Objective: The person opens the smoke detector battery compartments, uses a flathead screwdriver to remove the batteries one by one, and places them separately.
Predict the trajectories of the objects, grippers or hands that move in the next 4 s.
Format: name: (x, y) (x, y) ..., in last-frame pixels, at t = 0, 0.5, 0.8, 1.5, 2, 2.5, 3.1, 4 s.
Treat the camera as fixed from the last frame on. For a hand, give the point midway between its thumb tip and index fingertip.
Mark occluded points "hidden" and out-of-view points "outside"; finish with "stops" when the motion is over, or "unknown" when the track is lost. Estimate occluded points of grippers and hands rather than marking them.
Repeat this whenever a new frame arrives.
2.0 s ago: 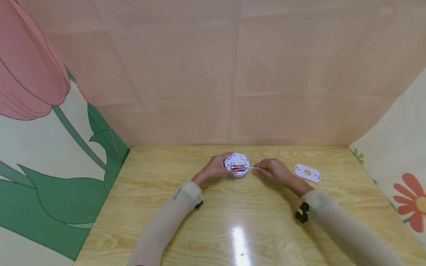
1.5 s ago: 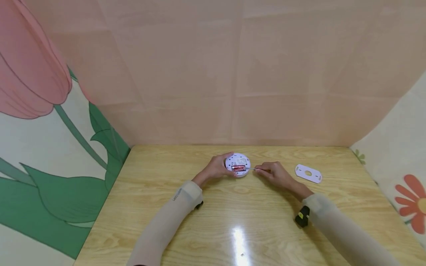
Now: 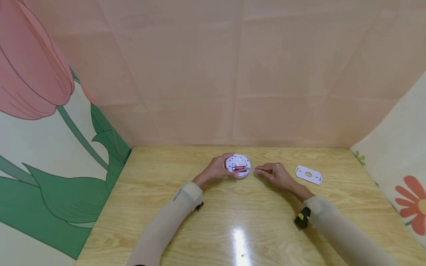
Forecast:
yellow-handled flathead screwdriver: (260, 170) (261, 169) (263, 169) (267, 163) (273, 164) (274, 162) (277, 160) (278, 157)
red battery: (240, 171) (240, 170) (240, 170) (240, 169) (241, 170) (242, 168) (243, 166) (243, 161)
right hand: (264, 171) (265, 171) (266, 170) (272, 166) (275, 164) (277, 163) (280, 161) (281, 159)

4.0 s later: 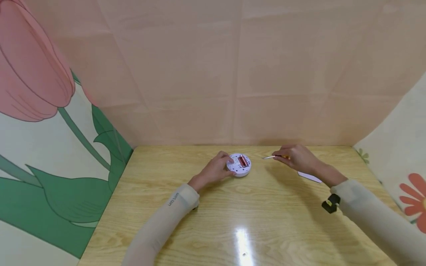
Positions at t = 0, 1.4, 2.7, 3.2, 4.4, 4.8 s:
yellow-handled flathead screwdriver: (279, 156) (269, 156) (258, 156) (255, 156) stops
right hand: (282, 158) (274, 158) (266, 158) stops

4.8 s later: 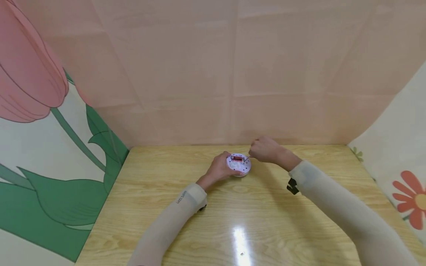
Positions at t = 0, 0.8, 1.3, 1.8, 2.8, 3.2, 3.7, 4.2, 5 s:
yellow-handled flathead screwdriver: (251, 156) (258, 160) (258, 162) (259, 162) (265, 158) (268, 158) (271, 158) stops
right hand: (262, 157) (262, 160) (262, 162) (262, 163) (268, 159) (270, 158) stops

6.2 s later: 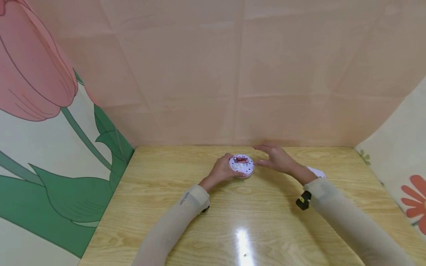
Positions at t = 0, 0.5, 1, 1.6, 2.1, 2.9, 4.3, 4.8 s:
red battery: (242, 161) (242, 161) (243, 161) (243, 161) (243, 161) (246, 161) (258, 159) (265, 160)
right hand: (263, 157) (256, 159) (252, 161) (250, 162) (249, 162) (251, 164) (263, 159) (270, 160)

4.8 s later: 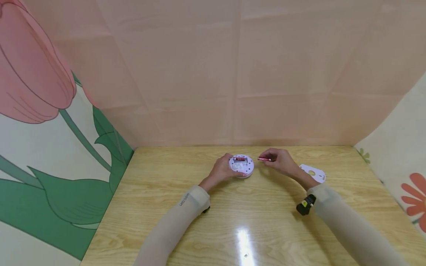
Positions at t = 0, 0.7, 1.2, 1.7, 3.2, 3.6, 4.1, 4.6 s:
red battery: (264, 160) (276, 163) (281, 166) stops
right hand: (270, 160) (281, 164) (286, 167) (287, 169) (284, 165) (282, 162) (274, 159) (266, 158)

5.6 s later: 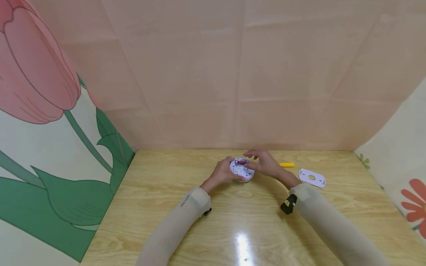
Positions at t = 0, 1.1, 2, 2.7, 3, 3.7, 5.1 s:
red battery: (242, 163) (243, 162) (242, 161) (245, 160) (248, 159) (256, 157) (282, 154)
right hand: (252, 161) (245, 164) (244, 162) (247, 160) (250, 160) (259, 159) (286, 155)

